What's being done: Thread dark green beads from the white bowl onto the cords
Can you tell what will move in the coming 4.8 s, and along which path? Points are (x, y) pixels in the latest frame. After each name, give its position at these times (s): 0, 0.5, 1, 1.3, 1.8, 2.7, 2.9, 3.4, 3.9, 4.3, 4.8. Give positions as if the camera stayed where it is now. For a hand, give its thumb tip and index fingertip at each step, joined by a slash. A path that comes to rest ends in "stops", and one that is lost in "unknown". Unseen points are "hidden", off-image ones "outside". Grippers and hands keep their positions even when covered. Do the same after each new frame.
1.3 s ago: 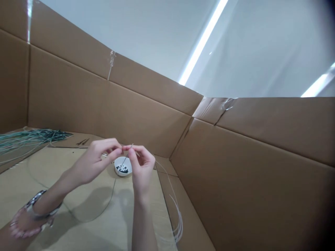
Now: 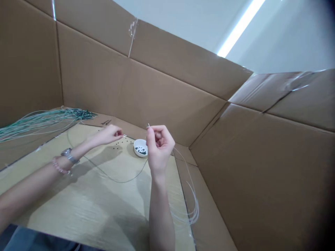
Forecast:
thin green cord: (116, 181) (123, 182) (129, 182) (140, 182) (140, 182) (140, 180) (139, 182) (137, 182) (136, 181) (136, 181) (137, 184)
dark green bead: hidden hidden hidden (149, 132) (149, 136) (151, 139) (149, 141) (149, 142) (146, 142) (145, 144) (144, 145)
left hand: (125, 136)/(121, 137) (122, 145)/(120, 145) unknown
right hand: (149, 128)/(147, 133) (149, 130)/(148, 137) (151, 132)/(150, 136) (160, 139)/(158, 142) (153, 147)/(153, 148) (154, 145)/(154, 148) (152, 147)/(153, 149) (151, 149)/(151, 150) (150, 148)/(149, 150) (150, 148)/(148, 151) (147, 149)/(146, 153)

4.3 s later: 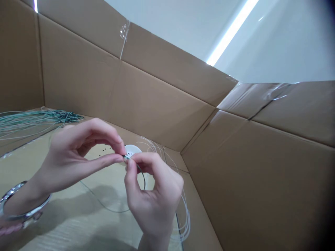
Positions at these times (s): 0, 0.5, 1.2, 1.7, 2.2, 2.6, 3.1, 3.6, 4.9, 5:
thin green cord: (108, 209) (109, 213) (106, 215) (105, 214) (106, 214) (106, 214) (106, 215) (106, 217) stops
left hand: (120, 155)/(121, 145) (120, 158)/(119, 143) (121, 150)/(113, 130) (121, 151)/(115, 131) (120, 151)/(115, 133) (119, 152)/(116, 135) (118, 152)/(115, 135) (121, 155)/(119, 138) (126, 156)/(121, 139) (127, 155)/(119, 138)
right hand: (132, 161)/(129, 165) (128, 162)/(125, 168) (135, 157)/(129, 163) (135, 157)/(129, 164) (135, 156)/(129, 163) (135, 158)/(129, 165) (134, 160)/(129, 165) (137, 160)/(131, 167) (140, 161)/(134, 170) (142, 163)/(137, 169)

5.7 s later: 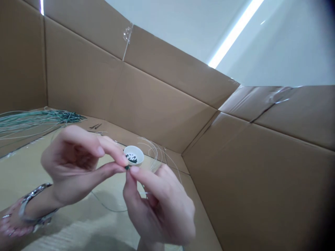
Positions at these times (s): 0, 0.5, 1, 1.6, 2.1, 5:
dark green bead: (127, 167) (128, 167) (129, 160) (131, 164) (132, 164) hidden
left hand: (127, 167)/(102, 157) (129, 162)/(87, 168) (127, 162)/(91, 162) (130, 162)/(100, 155) (131, 163)/(100, 154) unknown
right hand: (137, 164)/(131, 170) (138, 165)/(130, 171) (135, 164)/(129, 168) (142, 168)/(137, 176) (140, 165)/(137, 175) unknown

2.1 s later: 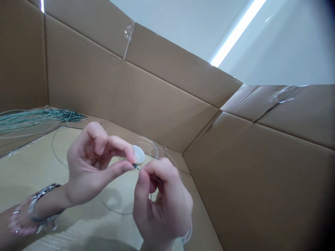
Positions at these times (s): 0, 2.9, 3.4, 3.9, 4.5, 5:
thin green cord: (113, 211) hidden hidden outside (106, 215) (120, 218)
dark green bead: (135, 165) hidden hidden hidden (139, 143) (143, 158)

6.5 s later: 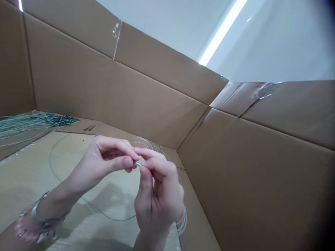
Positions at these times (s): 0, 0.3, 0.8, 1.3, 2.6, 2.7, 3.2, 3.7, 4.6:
dark green bead: (135, 162) (135, 162) (135, 163) (134, 162) (129, 152) (130, 153) (127, 152) (130, 155) (132, 154)
left hand: (134, 161)/(137, 160) (136, 159)/(140, 159) (136, 162)/(139, 163) (135, 161)/(138, 161) (130, 152)/(130, 154) (130, 152)/(131, 155) (130, 151)/(131, 150) (133, 155)/(131, 154) (134, 156)/(136, 155)
right hand: (144, 165)/(136, 166) (143, 163)/(136, 166) (141, 163)/(136, 169) (140, 161)/(137, 168) (129, 157)/(128, 160) (131, 156)/(129, 159) (141, 161)/(136, 166) (138, 158)/(135, 165) (138, 155)/(134, 161)

